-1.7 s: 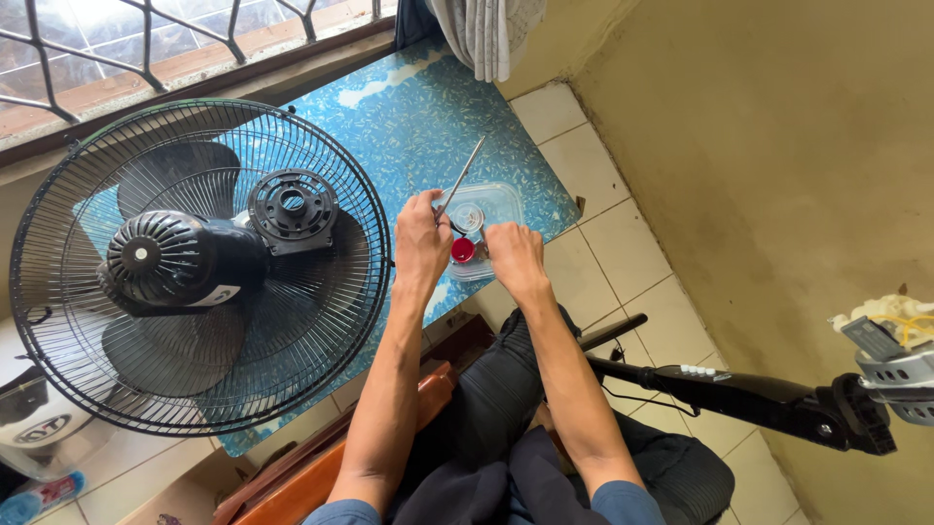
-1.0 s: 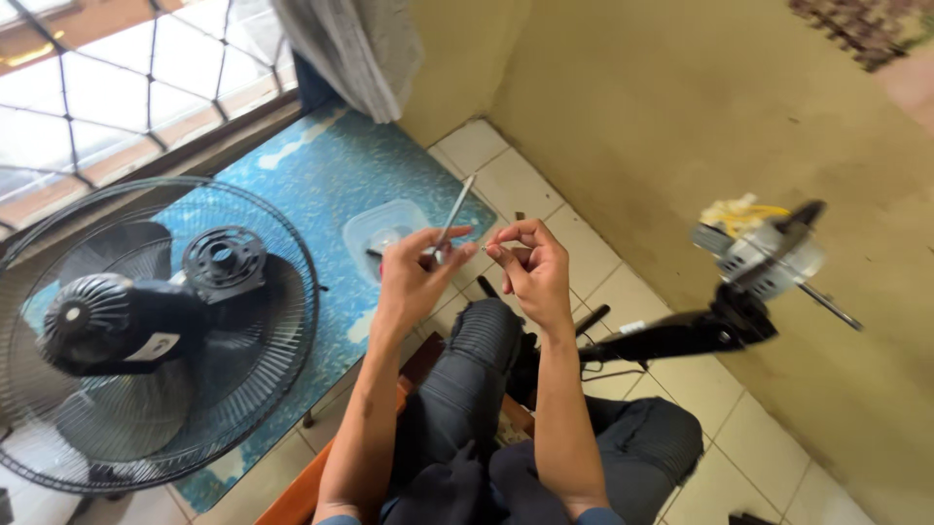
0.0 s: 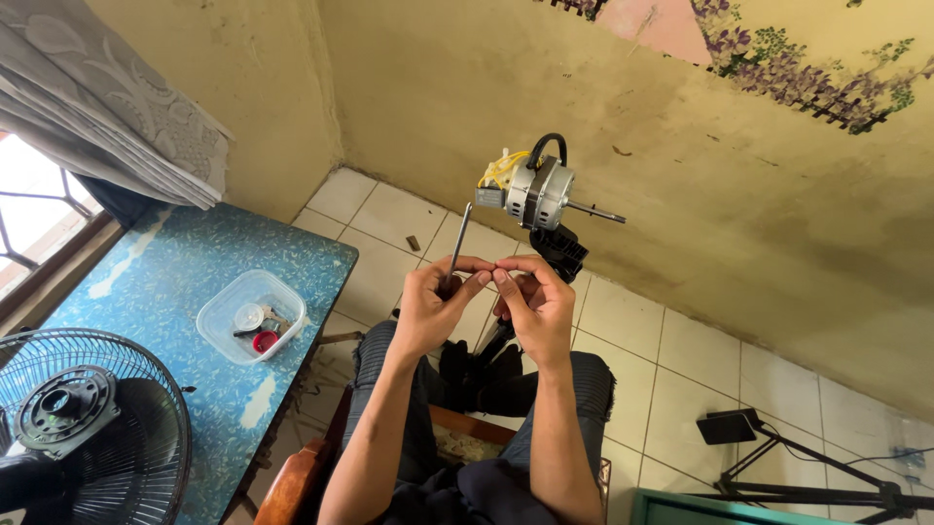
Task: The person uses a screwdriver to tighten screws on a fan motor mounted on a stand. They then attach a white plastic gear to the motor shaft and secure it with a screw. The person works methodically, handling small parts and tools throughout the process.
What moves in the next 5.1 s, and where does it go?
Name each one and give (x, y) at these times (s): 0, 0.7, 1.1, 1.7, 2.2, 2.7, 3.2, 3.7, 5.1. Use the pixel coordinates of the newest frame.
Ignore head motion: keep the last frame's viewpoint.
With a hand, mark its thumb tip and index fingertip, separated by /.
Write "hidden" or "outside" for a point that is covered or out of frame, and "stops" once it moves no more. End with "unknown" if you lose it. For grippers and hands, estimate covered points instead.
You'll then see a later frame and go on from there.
red-handled screwdriver: (452, 267) (454, 268) (453, 269) (440, 261) (431, 226) (450, 225) (498, 251) (500, 243) (498, 226)
silver fan motor with white gearbox: (531, 191) (531, 191) (531, 191) (531, 191) (537, 192) (543, 202) (565, 217) (565, 218) (551, 206)
small metal screw: (493, 270) (495, 271) (498, 270) (479, 259) (465, 220) (490, 218) (540, 250) (542, 241) (545, 232)
left hand: (484, 274)/(488, 268) (487, 279)/(489, 271) (488, 277)/(490, 266) (473, 262)/(474, 254) (457, 222)/(462, 212) (482, 224)/(487, 213) (529, 253)/(534, 244) (532, 245)/(537, 234) (532, 238)/(538, 227)
right hand: (498, 275)/(499, 265) (497, 280)/(497, 270) (502, 278)/(502, 271) (500, 229)/(556, 197) (508, 219)/(552, 180) (538, 237)/(586, 190) (545, 256)/(620, 189) (541, 250)/(586, 229) (538, 237)/(548, 236)

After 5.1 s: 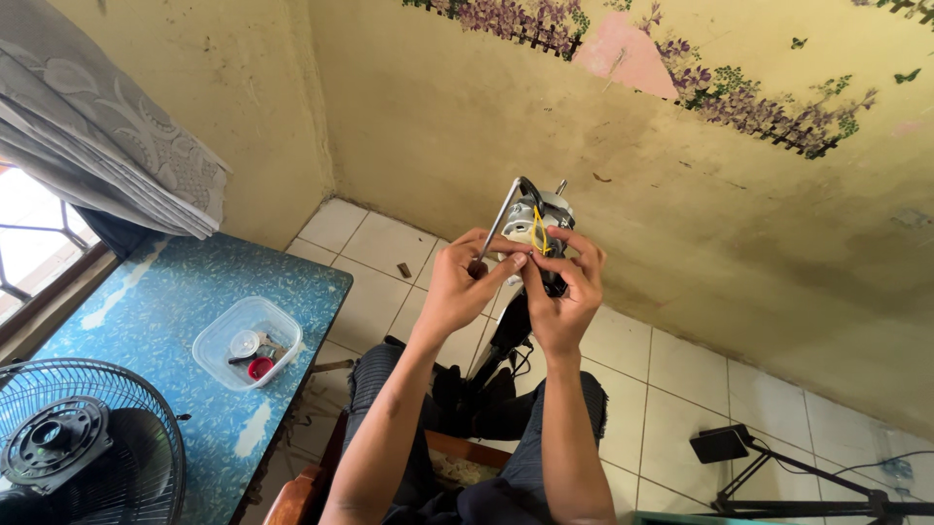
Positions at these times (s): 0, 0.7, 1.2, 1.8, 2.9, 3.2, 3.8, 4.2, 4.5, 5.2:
red-handled screwdriver: (485, 249) (502, 239) (528, 243) (541, 242) (537, 243) (542, 245) (546, 241) (600, 250) (654, 268) (696, 287)
silver fan motor with white gearbox: (534, 229) (548, 235) (550, 234) (553, 236) (552, 236) (556, 238) (554, 230) stops
left hand: (518, 260)/(522, 249) (549, 279)/(531, 191) (562, 273)/(549, 201) (567, 277)/(567, 222) (569, 278)/(562, 219) (566, 281)/(567, 227) (556, 268)/(562, 226) (569, 274)/(566, 225) (565, 278)/(573, 224) (574, 269)/(569, 221)
right hand: (523, 258)/(532, 258) (564, 253)/(571, 250) (581, 251)/(576, 245) (592, 240)/(585, 227) (590, 240)/(583, 236) (585, 235)/(602, 243) (545, 247)/(557, 234) (624, 242)/(613, 234) (690, 245)/(678, 246) (749, 287)/(726, 280)

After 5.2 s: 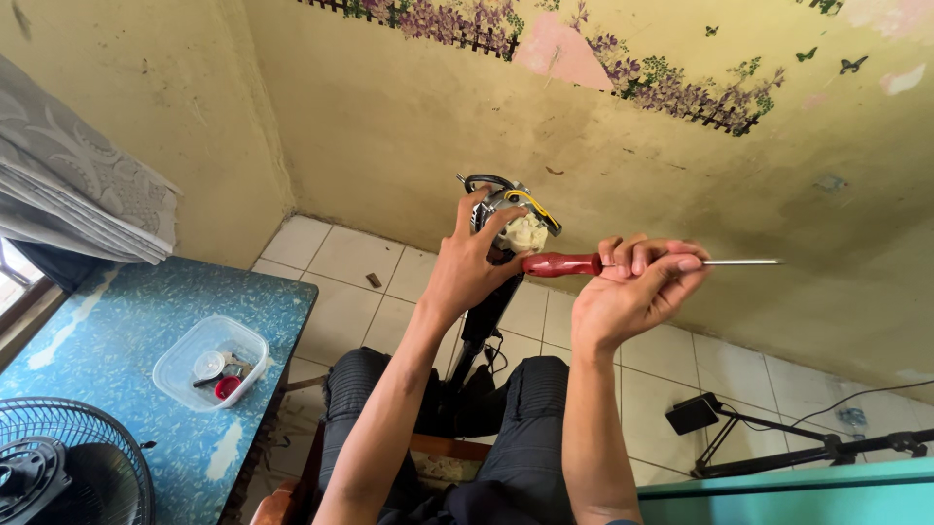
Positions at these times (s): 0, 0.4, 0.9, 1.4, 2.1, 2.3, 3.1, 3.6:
red-handled screwdriver: (642, 262) (628, 248) (590, 247) (586, 300) stops
small metal screw: hidden (761, 216) (560, 162) hidden hidden hidden hidden hidden
right hand: (688, 257)/(668, 254) (619, 247)/(602, 231) (582, 283)/(603, 260) (594, 328)/(603, 310) (589, 321)/(597, 304) (587, 329)/(607, 302) (607, 328)/(625, 311) (603, 336)/(619, 314)

